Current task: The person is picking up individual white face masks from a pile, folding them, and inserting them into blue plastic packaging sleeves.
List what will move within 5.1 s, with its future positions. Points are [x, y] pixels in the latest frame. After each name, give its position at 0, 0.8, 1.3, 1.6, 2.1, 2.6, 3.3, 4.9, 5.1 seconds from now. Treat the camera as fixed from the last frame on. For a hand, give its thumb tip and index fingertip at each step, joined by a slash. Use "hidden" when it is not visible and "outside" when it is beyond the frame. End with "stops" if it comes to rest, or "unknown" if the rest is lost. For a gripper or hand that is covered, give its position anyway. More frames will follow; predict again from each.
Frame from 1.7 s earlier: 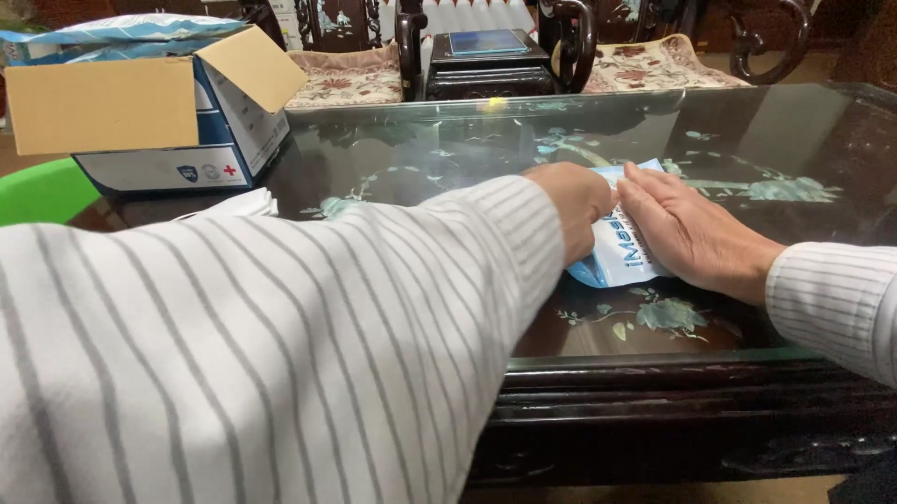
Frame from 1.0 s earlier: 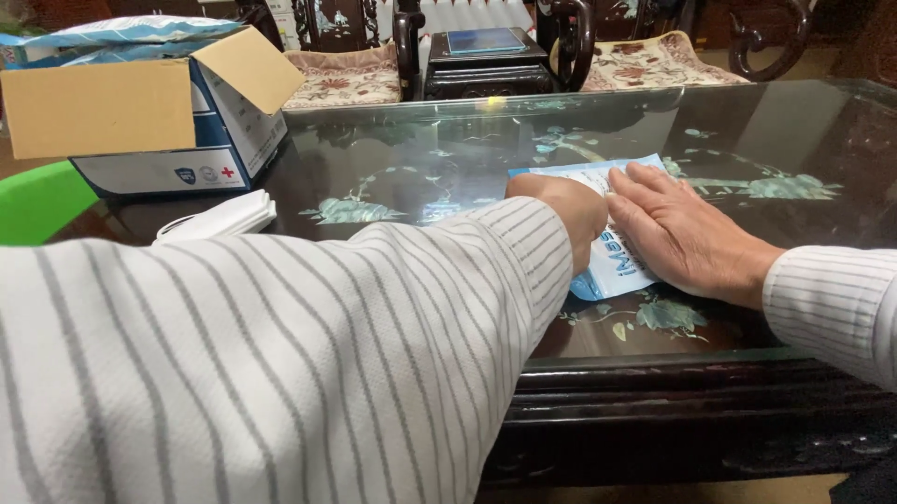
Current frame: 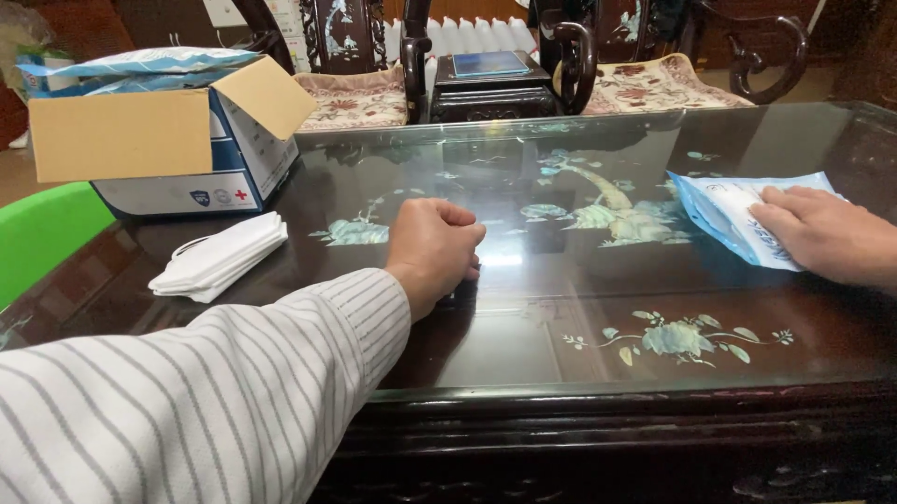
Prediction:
blue and white plastic mask pouch: [747, 217] [744, 221] [762, 187] [762, 187] [762, 187] [762, 187] [762, 187] [605, 245] [608, 246]
white face mask: [221, 249] [229, 253] [236, 178] [522, 173] [536, 198] [524, 187] [538, 231] hidden hidden
left hand: [479, 229]/[476, 228] [216, 274]/[184, 280] [222, 177]/[218, 189] [485, 156]/[474, 175] [533, 209]/[521, 225] [522, 225]/[526, 233] [512, 210]/[515, 217] [579, 241]/[580, 243] [503, 262]/[542, 272]
right hand: [754, 205]/[761, 206] [753, 202]/[764, 193] [765, 177]/[813, 154] [594, 107]/[566, 153] [549, 208]/[546, 219] [555, 219]/[543, 229] [570, 202]/[579, 203] [604, 204]/[609, 178] [611, 211]/[607, 181]

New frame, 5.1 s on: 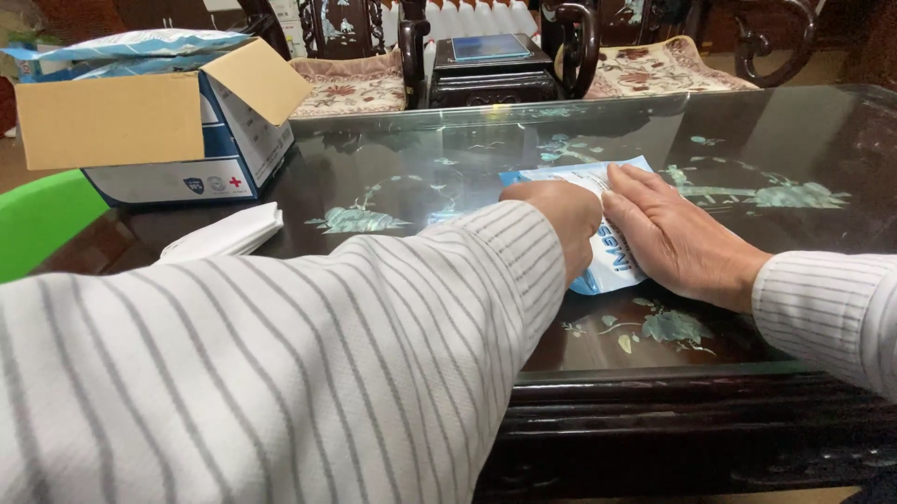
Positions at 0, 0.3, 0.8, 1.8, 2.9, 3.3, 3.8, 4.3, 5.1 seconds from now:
blue and white plastic mask pouch: [605, 231] [601, 225] [592, 232] [783, 204] [788, 174] stops
white face mask: [224, 231] [224, 231] [224, 231] [224, 231] [410, 62] [543, 199] [539, 204] [533, 167] [528, 219]
left hand: [500, 248]/[539, 259] [519, 273]/[548, 271] [522, 216]/[504, 221] [381, 189]/[381, 188] [376, 75]/[368, 86] [531, 204]/[534, 218] [522, 202]/[525, 215] [510, 212]/[519, 214] [510, 208]/[512, 196]
right hand: [608, 195]/[606, 165] [606, 199]/[601, 169] [578, 213]/[593, 224] [793, 189]/[800, 180] [694, 59]/[678, 95] [549, 190]/[554, 203] [535, 200]/[540, 214] [555, 199]/[543, 202] [699, 172]/[743, 159]

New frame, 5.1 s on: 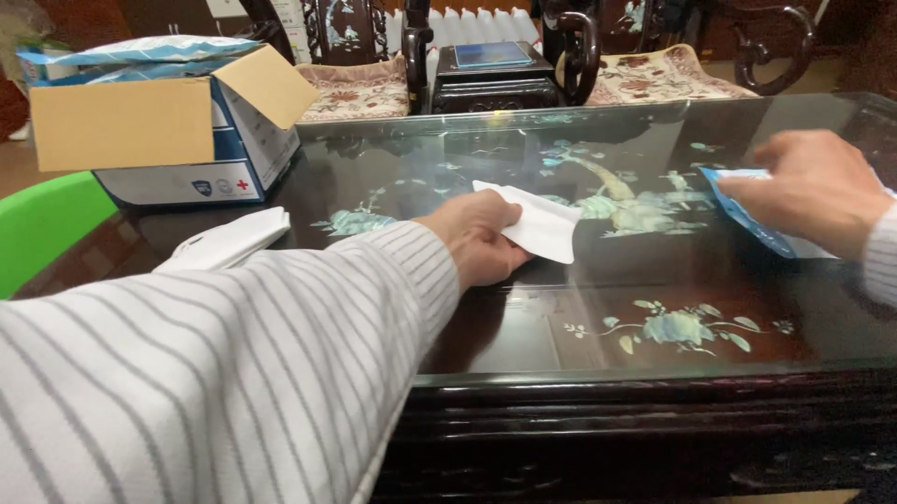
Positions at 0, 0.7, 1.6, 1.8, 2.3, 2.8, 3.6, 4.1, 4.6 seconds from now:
blue and white plastic mask pouch: [764, 217] [659, 198] [615, 227] [621, 227] [623, 233] [610, 230] [818, 213] [824, 211] [827, 188]
white face mask: [537, 221] [599, 213] hidden hidden hidden hidden hidden hidden hidden
white face mask: [228, 239] [228, 239] [228, 239] [228, 239] [228, 239] [228, 239] [228, 239] [250, 234] [251, 156]
left hand: [519, 211]/[521, 199] [583, 200]/[584, 195] [596, 170]/[622, 178] [600, 200]/[608, 199] [518, 273]/[555, 279] [538, 184]/[520, 210] [430, 197]/[426, 197] [234, 261]/[200, 279] [238, 158]/[219, 170]
right hand: [707, 177]/[750, 164] [681, 175]/[683, 192] [624, 180]/[640, 163] [630, 178]/[641, 161] [625, 199]/[620, 171] [600, 211]/[605, 185] [817, 193]/[830, 181] [819, 193]/[830, 185] unknown

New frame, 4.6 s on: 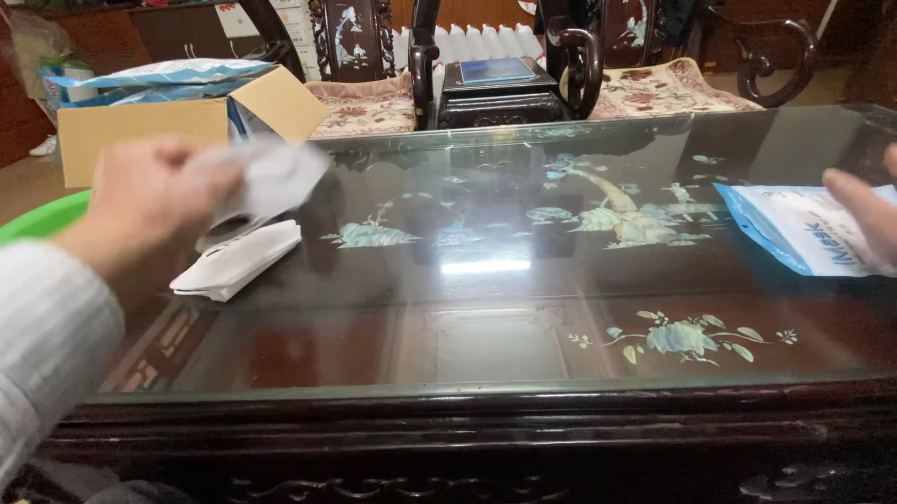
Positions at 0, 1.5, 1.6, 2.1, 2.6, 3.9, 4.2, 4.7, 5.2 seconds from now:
blue and white plastic mask pouch: [806, 228] [806, 228] [806, 228] [806, 228] [715, 217] [614, 246] [618, 251] [615, 252] [600, 244]
white face mask: [264, 178] [558, 210] [547, 218] [545, 229] [546, 230] hidden hidden hidden hidden
left hand: [250, 177]/[233, 189] [510, 211]/[533, 225] [480, 184]/[523, 217] [525, 220]/[528, 215] [524, 223]/[527, 217] [581, 250]/[587, 243] [508, 268]/[550, 272] [508, 265]/[536, 280] [520, 218]/[526, 224]

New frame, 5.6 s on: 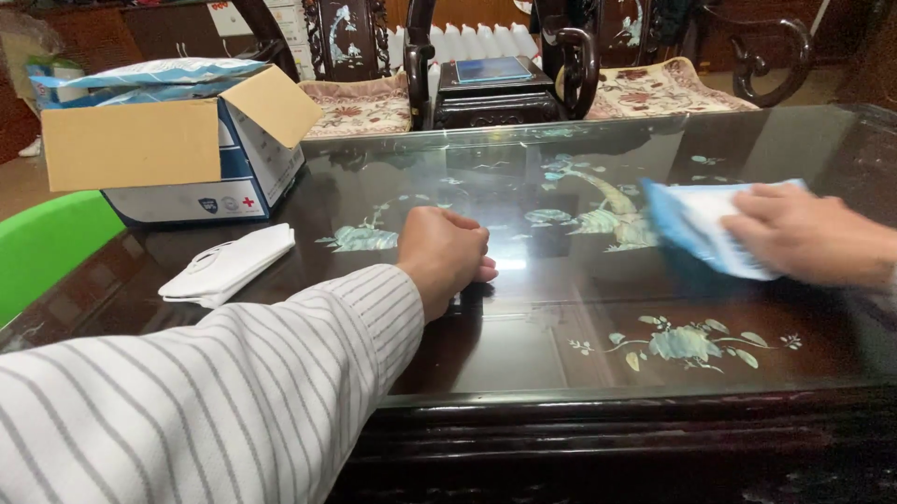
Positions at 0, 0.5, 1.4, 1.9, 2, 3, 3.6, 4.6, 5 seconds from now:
blue and white plastic mask pouch: [722, 228] [794, 221] [790, 222] [793, 252] [793, 252] [793, 252] [793, 252] [763, 218] [651, 215]
white face mask: [230, 262] [235, 251] [243, 236] [507, 109] [536, 146] [551, 206] [535, 232] [539, 242] [608, 236]
left hand: [478, 235]/[482, 234] [308, 235]/[297, 220] [250, 262]/[173, 197] [457, 123]/[452, 136] [506, 152]/[492, 165] [524, 223]/[532, 233] [460, 172]/[515, 208] [516, 228]/[513, 222] [586, 218]/[588, 216]
right hand: [726, 216]/[747, 243] [809, 209]/[816, 194] [803, 208]/[817, 191] [646, 67]/[628, 112] [576, 88]/[552, 117] [565, 223]/[556, 222] [560, 221]/[562, 222] [749, 225]/[788, 218] [669, 190]/[676, 216]

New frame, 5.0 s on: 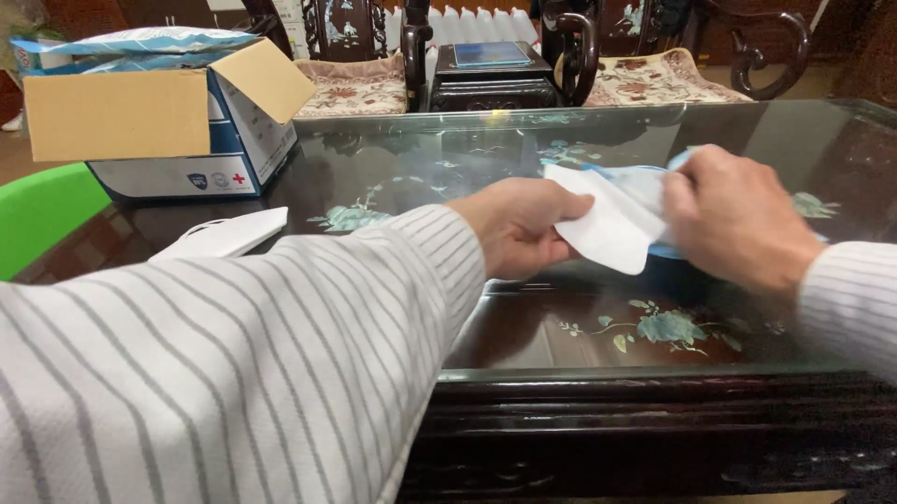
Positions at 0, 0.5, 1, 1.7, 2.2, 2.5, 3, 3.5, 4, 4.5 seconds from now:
blue and white plastic mask pouch: [649, 199] [591, 231] [616, 239] [606, 240] [662, 225] [781, 220] stops
white face mask: [605, 218] [535, 219] hidden hidden hidden hidden hidden hidden hidden hidden
white face mask: [224, 235] [224, 235] [224, 235] [224, 235] [224, 235] [224, 235] [233, 236] [238, 237] [234, 234] [311, 65]
left hand: [583, 203]/[584, 201] [528, 193]/[547, 196] [525, 241]/[542, 246] [550, 226]/[545, 227] [476, 217]/[473, 215] [477, 218]/[475, 218] [333, 205]/[322, 191] [232, 262]/[197, 273] [230, 262]/[191, 220] [301, 103]/[299, 107]
right hand: [667, 176]/[672, 203] [592, 173]/[608, 182] [620, 194]/[625, 168] [603, 208]/[603, 183] [671, 209]/[675, 210] [792, 199]/[802, 219] [804, 200]/[812, 191] [801, 200]/[812, 191] [802, 197]/[818, 188] [776, 116]/[791, 101]

